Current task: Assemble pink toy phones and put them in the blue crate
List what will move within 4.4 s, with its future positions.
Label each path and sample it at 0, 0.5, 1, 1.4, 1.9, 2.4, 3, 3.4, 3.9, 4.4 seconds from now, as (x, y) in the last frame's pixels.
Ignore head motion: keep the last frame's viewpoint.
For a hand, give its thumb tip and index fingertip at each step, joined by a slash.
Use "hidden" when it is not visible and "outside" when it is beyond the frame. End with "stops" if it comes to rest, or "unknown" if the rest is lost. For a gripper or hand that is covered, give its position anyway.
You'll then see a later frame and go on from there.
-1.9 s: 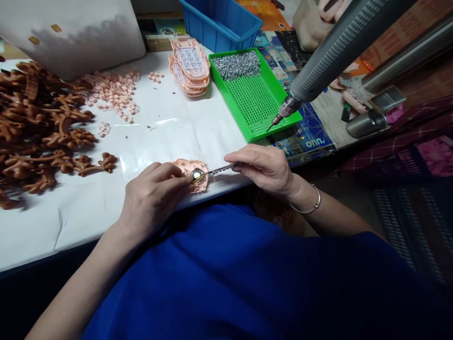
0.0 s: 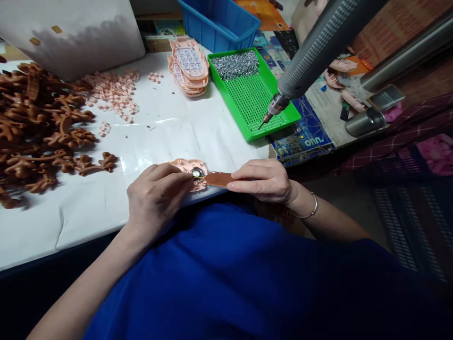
pink toy phone front shell: (190, 172) (189, 173) (180, 170) (179, 175) (181, 178) (181, 178) (178, 179) (178, 176) (179, 179) (182, 181)
green and brown circuit board: (221, 179) (220, 186) (202, 170) (188, 158) (183, 161) (181, 163) (180, 164) (184, 158) (181, 164) (177, 165)
left hand: (190, 178)/(192, 179) (192, 179)/(191, 182) (185, 186)/(192, 187) (189, 189)/(193, 184) (188, 189)/(193, 185) (186, 191)/(193, 184) (183, 191)/(190, 184) stops
right hand: (246, 191)/(227, 188) (232, 194)/(225, 198) (205, 175)/(186, 175) (187, 158)/(172, 146) (181, 166)/(153, 154) (184, 165)/(151, 153) (176, 166)/(150, 161) (180, 159)/(157, 142) (181, 168)/(149, 164) (181, 166)/(157, 155)

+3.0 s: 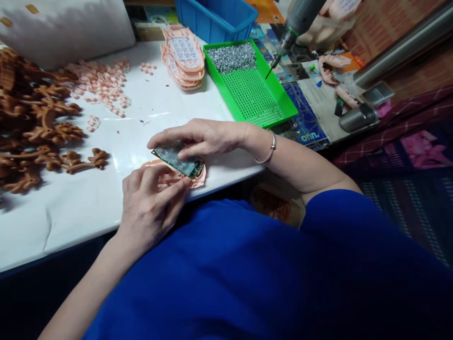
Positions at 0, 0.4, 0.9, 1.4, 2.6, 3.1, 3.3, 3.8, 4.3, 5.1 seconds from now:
pink toy phone front shell: (176, 176) (175, 172) (176, 175) (180, 178) (156, 184) (155, 183) (156, 183) (157, 183) (156, 181) (195, 171)
green and brown circuit board: (178, 160) (181, 153) (179, 159) (174, 161) (169, 172) (167, 175) (167, 175) (166, 177) (166, 176) (192, 171)
left hand: (181, 188)/(188, 180) (182, 188)/(189, 178) (181, 188)/(188, 180) (179, 189)/(188, 179) (163, 191)/(140, 154) (166, 192)/(130, 149) (166, 192)/(130, 149) (168, 192)/(130, 150) (166, 193)/(133, 151) (180, 183)/(203, 174)
right hand: (174, 161)/(146, 157) (177, 154)/(152, 137) (180, 163)/(145, 160) (179, 162)/(153, 151) (169, 185)/(157, 165) (172, 191)/(165, 173) (173, 193)/(167, 174) (175, 192)/(166, 176) (174, 193)/(168, 176) outside

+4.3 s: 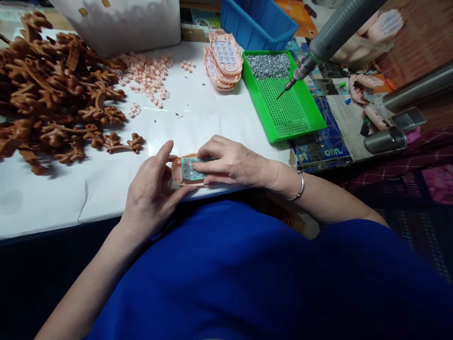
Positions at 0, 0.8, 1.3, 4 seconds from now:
pink toy phone front shell: (188, 173) (218, 169) stops
green and brown circuit board: (195, 169) (216, 169) stops
grey electric screwdriver: (341, 28) outside outside outside
left hand: (193, 186)/(175, 141) (207, 179)/(233, 173) (199, 185)/(239, 176) (210, 179)/(220, 174)
right hand: (202, 187)/(194, 170) outside (376, 19)/(313, 36) unknown

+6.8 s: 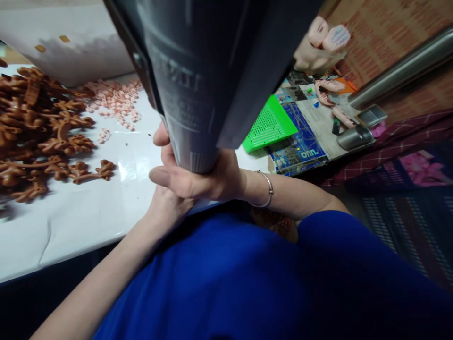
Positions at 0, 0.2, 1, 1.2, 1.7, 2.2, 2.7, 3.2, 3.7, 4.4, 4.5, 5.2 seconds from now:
grey electric screwdriver: (205, 66) (207, 44) hidden hidden hidden hidden hidden hidden hidden hidden hidden hidden
brown plastic antler piece: (93, 172) (93, 172) (70, 169) (71, 169) hidden (165, 145) (183, 159) (192, 167) (195, 167) (200, 178) stops
right hand: (130, 176)/(143, 121) (133, 174)/(167, 153) (140, 135)/(141, 139) (123, 137)/(125, 143) (143, 165)/(145, 150) (180, 155)/(179, 147) (182, 154)/(182, 156) (196, 177)/(198, 181) (197, 177)/(202, 182) (190, 163)/(188, 164) (190, 163)/(188, 164) (189, 164)/(194, 160)

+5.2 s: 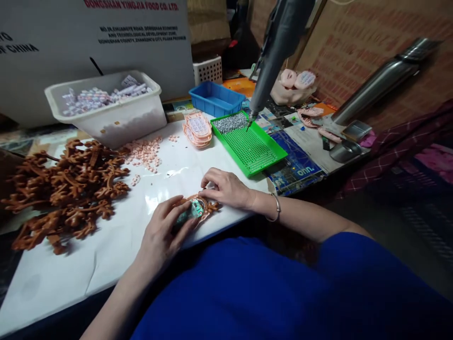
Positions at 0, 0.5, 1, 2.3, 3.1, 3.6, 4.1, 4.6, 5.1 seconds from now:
pink toy phone front shell: (193, 212) (188, 213) (188, 179) hidden (195, 186) (194, 196) (200, 207) (203, 213) (202, 215)
green and brown circuit board: (190, 212) (186, 212) (184, 175) hidden hidden hidden hidden hidden hidden
brown plastic antler piece: (211, 205) (211, 203) (186, 149) hidden (170, 165) (171, 181) (182, 194) (184, 197) (186, 201)
pink toy phone back cover: hidden hidden hidden (193, 120) (189, 178) (191, 189) (199, 202) (204, 209) (206, 211)
left hand: (192, 219)/(193, 204) (192, 221)/(186, 194) (191, 174)/(181, 161) (176, 158)/(181, 156) (187, 180)/(186, 167) (185, 194)/(179, 175) (192, 213)/(192, 191) (192, 213)/(195, 196) (195, 217)/(194, 199)
right hand: (199, 195)/(203, 190) (199, 190)/(200, 186) (189, 190)/(186, 165) (188, 132)/(194, 114) (190, 204)/(187, 166) (192, 215)/(188, 184) (194, 206)/(194, 192) (197, 205)/(196, 198) (200, 204)/(198, 200)

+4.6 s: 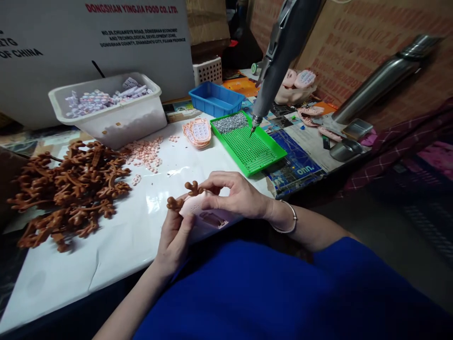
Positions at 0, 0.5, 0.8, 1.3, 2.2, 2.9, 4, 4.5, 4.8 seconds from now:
pink toy phone front shell: (202, 212) (204, 214) (203, 210) (186, 198) (236, 197) (234, 197) (234, 201) (237, 199) (237, 198)
grey electric screwdriver: (285, 52) (285, 52) (285, 52) (285, 52) (303, 81) (312, 74) (267, 89) (306, 82) (301, 90)
brown plastic antler piece: (183, 195) (185, 200) (186, 193) (167, 175) (236, 167) (232, 167) hidden (236, 169) (237, 169)
pink toy phone back cover: (202, 208) (204, 209) (202, 205) (188, 194) (237, 195) (235, 195) (235, 200) (238, 197) (238, 196)
left hand: (191, 211)/(194, 195) (194, 215)/(193, 198) (197, 210)/(193, 195) (183, 194)/(174, 184) (246, 179)/(233, 177) (244, 177)/(227, 178) (245, 180)/(230, 179) stops
right hand: (196, 203)/(195, 197) (199, 202)/(196, 199) (202, 206)/(195, 189) (202, 210)/(205, 205) (268, 108)/(277, 115) (272, 101)/(274, 105) (231, 150)/(238, 140) (269, 110)/(279, 112) (267, 114)/(275, 111)

